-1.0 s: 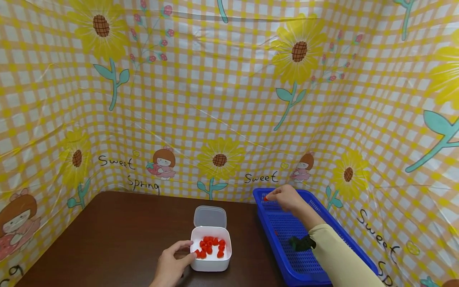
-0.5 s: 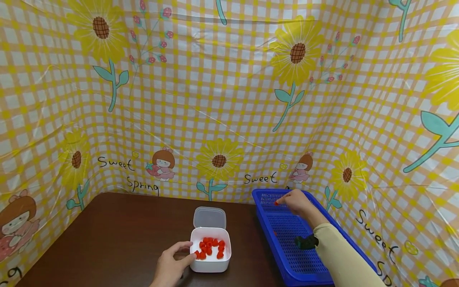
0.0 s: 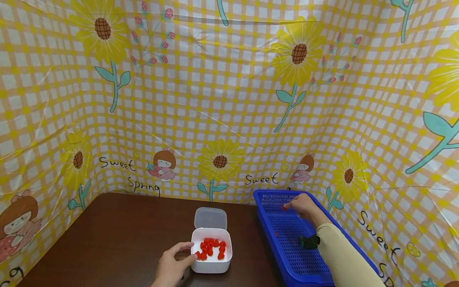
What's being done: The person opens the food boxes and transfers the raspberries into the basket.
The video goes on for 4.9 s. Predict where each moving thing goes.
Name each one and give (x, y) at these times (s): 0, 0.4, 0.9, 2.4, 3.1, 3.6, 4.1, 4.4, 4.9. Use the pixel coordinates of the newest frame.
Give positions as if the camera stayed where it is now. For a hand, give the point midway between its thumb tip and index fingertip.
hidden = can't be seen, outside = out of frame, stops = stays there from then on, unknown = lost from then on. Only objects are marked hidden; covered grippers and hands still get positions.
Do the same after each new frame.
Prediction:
red raspberry: (285, 208) (289, 212) (290, 232) stops
right hand: (300, 205) (304, 208) (306, 212) (256, 207) (238, 225) (229, 233) (220, 244) (218, 248) (215, 253)

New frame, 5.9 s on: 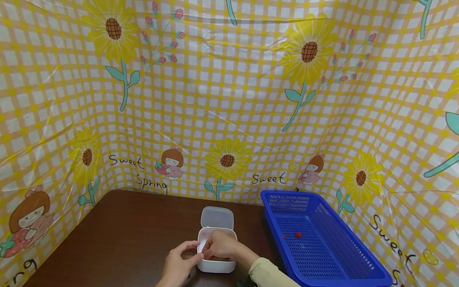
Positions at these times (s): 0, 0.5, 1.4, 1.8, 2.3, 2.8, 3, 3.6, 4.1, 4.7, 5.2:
red raspberry: hidden hidden hidden (203, 251) (203, 245) (209, 236) (211, 232) (226, 216) (248, 207) (272, 204) (284, 208)
right hand: (217, 255) (216, 254) (216, 253) (216, 252) (219, 244) (224, 234) (225, 230) (240, 215) (261, 206) (284, 201) (297, 209)

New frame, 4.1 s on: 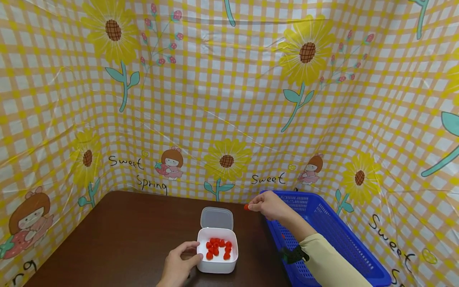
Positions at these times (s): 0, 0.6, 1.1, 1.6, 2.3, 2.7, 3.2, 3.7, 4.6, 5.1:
red raspberry: (247, 206) (271, 203) (283, 208) (288, 211) (290, 215) (291, 219) (294, 246) stops
right hand: (260, 206) (283, 201) (296, 208) (302, 213) (307, 213) (308, 215) (297, 210) (276, 200) (247, 215) (237, 237)

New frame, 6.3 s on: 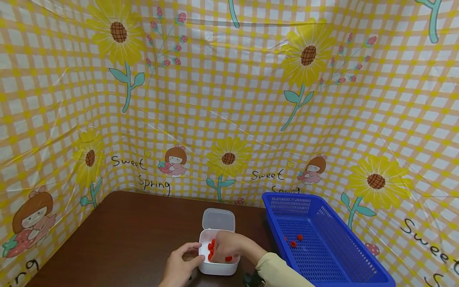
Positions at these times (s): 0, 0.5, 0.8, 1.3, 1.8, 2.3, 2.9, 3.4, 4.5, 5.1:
red raspberry: (211, 257) hidden hidden hidden hidden hidden hidden (209, 242) (247, 212) (274, 209)
right hand: (231, 256) (225, 258) (223, 259) (219, 258) (217, 258) (217, 258) (215, 257) (223, 241) (259, 211) (286, 209)

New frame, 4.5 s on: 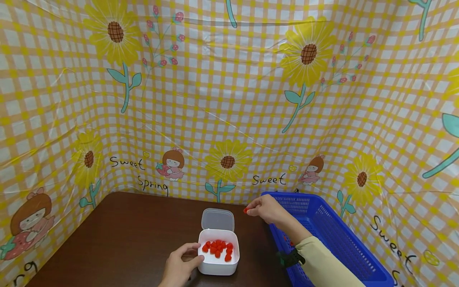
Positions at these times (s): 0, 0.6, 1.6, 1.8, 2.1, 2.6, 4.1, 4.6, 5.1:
red raspberry: (246, 210) (273, 208) (282, 229) hidden hidden hidden hidden hidden hidden
right hand: (258, 210) (285, 208) (303, 216) (300, 214) (289, 212) (268, 214) (240, 247) stops

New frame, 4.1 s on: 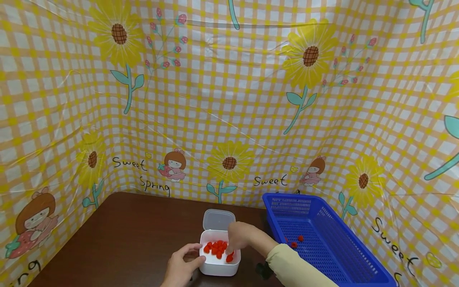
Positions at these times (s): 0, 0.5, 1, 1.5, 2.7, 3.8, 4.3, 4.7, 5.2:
right hand: (242, 248) (240, 250) (241, 249) (240, 249) (232, 251) (228, 257) (223, 254) stops

